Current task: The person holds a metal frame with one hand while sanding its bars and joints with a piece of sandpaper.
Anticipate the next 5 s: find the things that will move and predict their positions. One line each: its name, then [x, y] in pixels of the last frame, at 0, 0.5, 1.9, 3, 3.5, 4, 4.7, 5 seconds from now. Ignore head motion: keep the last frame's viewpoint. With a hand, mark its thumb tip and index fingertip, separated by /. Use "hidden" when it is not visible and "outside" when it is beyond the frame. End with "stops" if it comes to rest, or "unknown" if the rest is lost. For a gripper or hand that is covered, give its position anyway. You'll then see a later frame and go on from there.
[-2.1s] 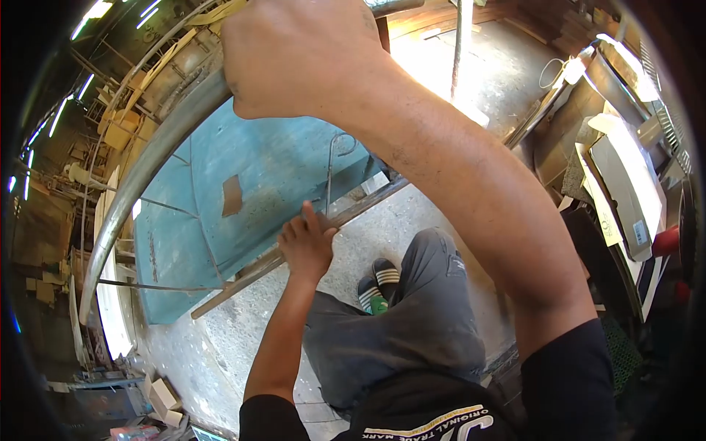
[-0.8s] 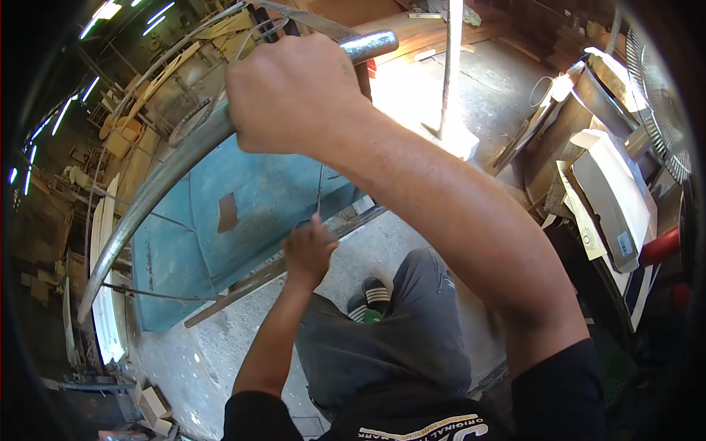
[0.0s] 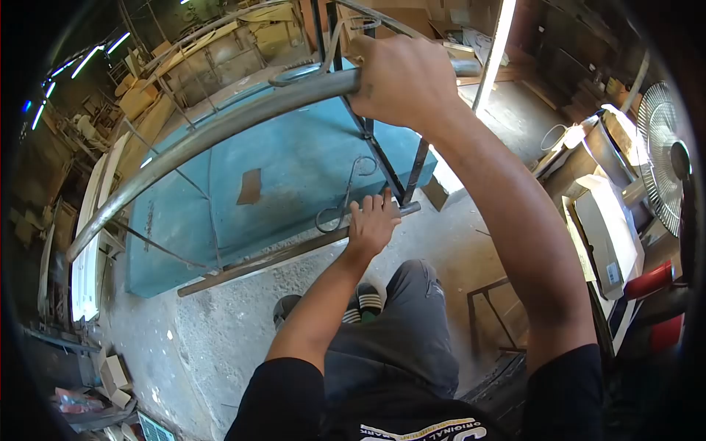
brown sandpaper piece: [381, 206] [290, 239] [386, 214] [371, 217] [371, 214] [360, 219] [366, 218] [354, 226]
left hand: [390, 219]/[383, 190] [300, 244]/[274, 220] [401, 233]/[394, 205] [386, 233]/[375, 209] [389, 226]/[374, 203] [370, 240]/[367, 215] [380, 236]/[371, 208] [359, 259]/[361, 228]
right hand: [369, 87]/[372, 67] [412, 29]/[417, 2] [427, 59]/[424, 59] [432, 63]/[426, 61] [434, 65]/[433, 63] [426, 62]/[429, 62] [426, 77]/[426, 65] [425, 74]/[425, 64]

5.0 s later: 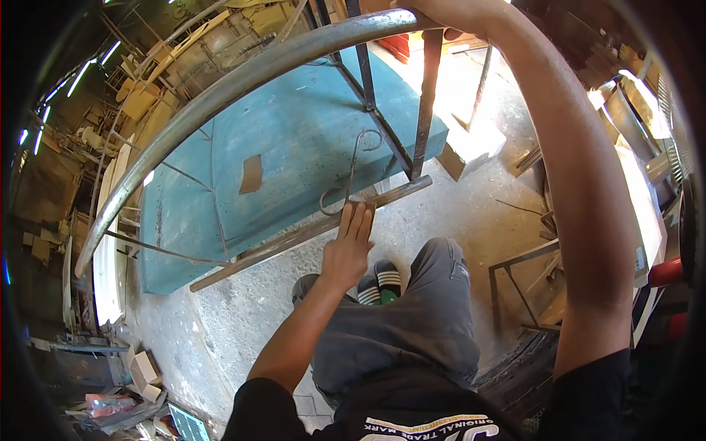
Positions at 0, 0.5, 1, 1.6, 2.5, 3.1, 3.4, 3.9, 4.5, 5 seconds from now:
brown sandpaper piece: [360, 207] [329, 222] [373, 202] [400, 190] [382, 192] [381, 202] [363, 206] [396, 197] [370, 202] [404, 201]
left hand: [367, 242]/[367, 210] [349, 243]/[347, 212] [391, 229]/[385, 200] [419, 201]/[402, 179] [402, 205]/[389, 180] [384, 226]/[371, 192] [383, 234]/[367, 198] [400, 215]/[387, 184] [374, 222]/[381, 196] [396, 220]/[401, 195]
right hand: [414, 33]/[414, 22] [428, 29]/[428, 20] [420, 26]/[420, 17] [424, 27]/[419, 24] [408, 8]/[410, 19] [412, 12]/[410, 21] [419, 21]/[419, 20] [424, 22]/[423, 20] [416, 31]/[414, 23] [415, 38]/[417, 23]

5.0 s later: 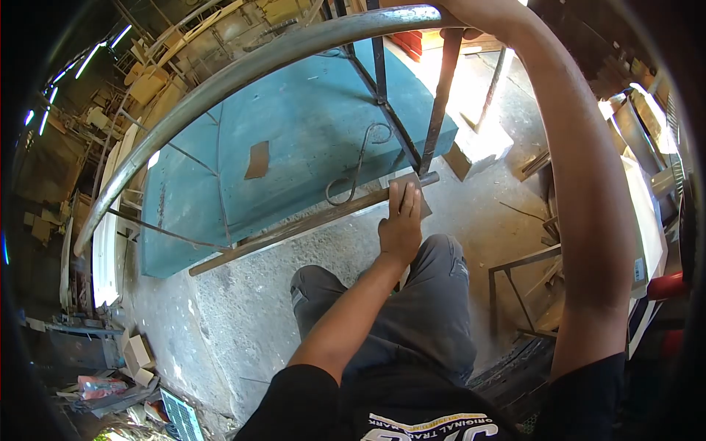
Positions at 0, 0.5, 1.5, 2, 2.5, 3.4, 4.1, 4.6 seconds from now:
brown sandpaper piece: [410, 195] [409, 186] [398, 192] [381, 200] [377, 203] [314, 219] [282, 230] [300, 224]
left hand: [401, 214]/[408, 189] [402, 206]/[408, 179] [393, 209]/[400, 186] [381, 216]/[390, 192] [390, 211]/[390, 194] [315, 237]/[322, 213] [304, 240]/[299, 220] [319, 247]/[316, 222]
right hand: [433, 33]/[436, 19] [429, 34]/[429, 21] [434, 31]/[429, 15] [432, 28]/[434, 18] [450, 24]/[447, 18] [441, 22]/[439, 17] [425, 25]/[427, 12] [439, 12]/outside

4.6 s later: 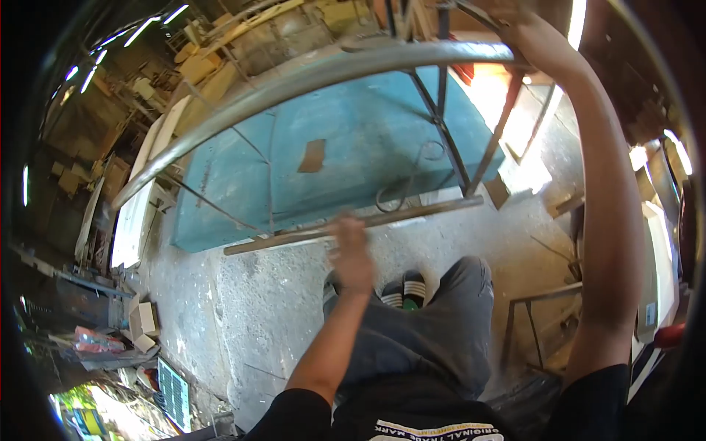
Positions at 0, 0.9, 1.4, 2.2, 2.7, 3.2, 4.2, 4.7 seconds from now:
brown sandpaper piece: [346, 224] [340, 223] [361, 220] [368, 219] [355, 222] [335, 220] [354, 222] [295, 233]
left hand: [360, 249]/[363, 225] [351, 233]/[351, 220] [379, 228]/[373, 223] [384, 226]/[378, 217] [370, 231]/[368, 219] [357, 233]/[354, 216] [366, 246]/[366, 221] [307, 251]/[300, 229]
right hand: [507, 48]/[497, 34] [509, 49]/[501, 48] [509, 51]/[504, 47] [511, 47]/[499, 37] [512, 49]/[505, 44] [507, 63]/[506, 55] [514, 62]/[514, 52] [514, 70]/[508, 51]

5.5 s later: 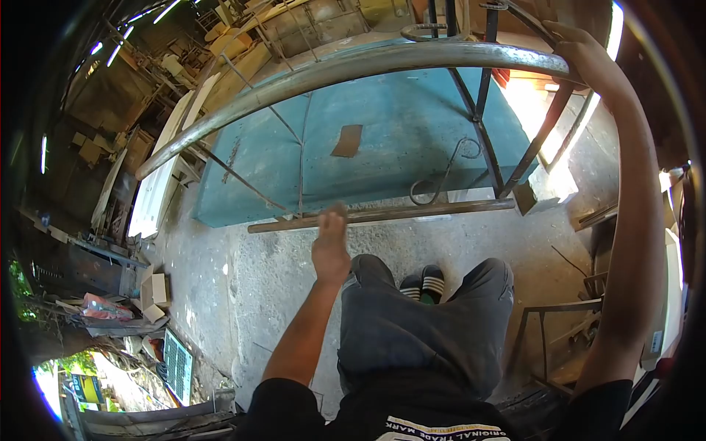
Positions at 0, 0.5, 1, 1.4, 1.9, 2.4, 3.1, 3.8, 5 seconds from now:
brown sandpaper piece: [333, 214] [347, 213] [398, 212] [386, 212] [374, 230] [360, 211] [384, 216] [378, 222] [393, 218]
left hand: [334, 234]/[334, 217] [344, 233]/[347, 212] [392, 231]/[399, 206] [376, 231]/[376, 208] [355, 230]/[365, 220] [356, 226]/[348, 220] [388, 229]/[391, 207] [376, 234]/[393, 216] [386, 231]/[403, 212]
right hand: [560, 47]/[547, 27] [556, 47]/[544, 32] [561, 51]/[552, 50] [557, 50]/[544, 36] [553, 66]/[549, 54] [553, 72]/[552, 61] [557, 71]/[554, 56] [564, 74]/[552, 52] [570, 82]/[568, 73]

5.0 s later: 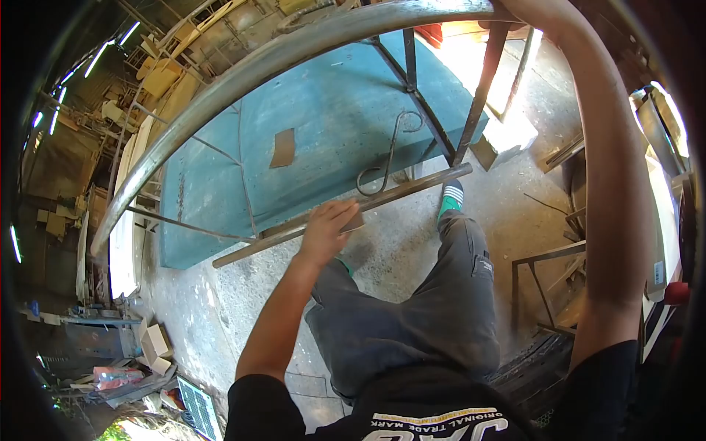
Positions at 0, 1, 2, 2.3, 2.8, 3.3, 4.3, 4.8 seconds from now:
brown sandpaper piece: [345, 217] [348, 219] [376, 205] [372, 204] [377, 206] [343, 218] [350, 212] [328, 213]
left hand: [342, 232]/[354, 209] [347, 231]/[362, 209] [363, 219]/[382, 198] [364, 216]/[381, 197] [367, 221]/[377, 199] [340, 233]/[341, 209] [353, 231]/[352, 205] [344, 229]/[337, 204]
right hand: [502, 24]/[497, 15] [486, 13]/[488, 10] [475, 22]/[475, 7] [473, 23]/[477, 6] [475, 18]/outside [494, 21]/[489, 7] [498, 26]/[497, 15] [496, 18]/[494, 10]

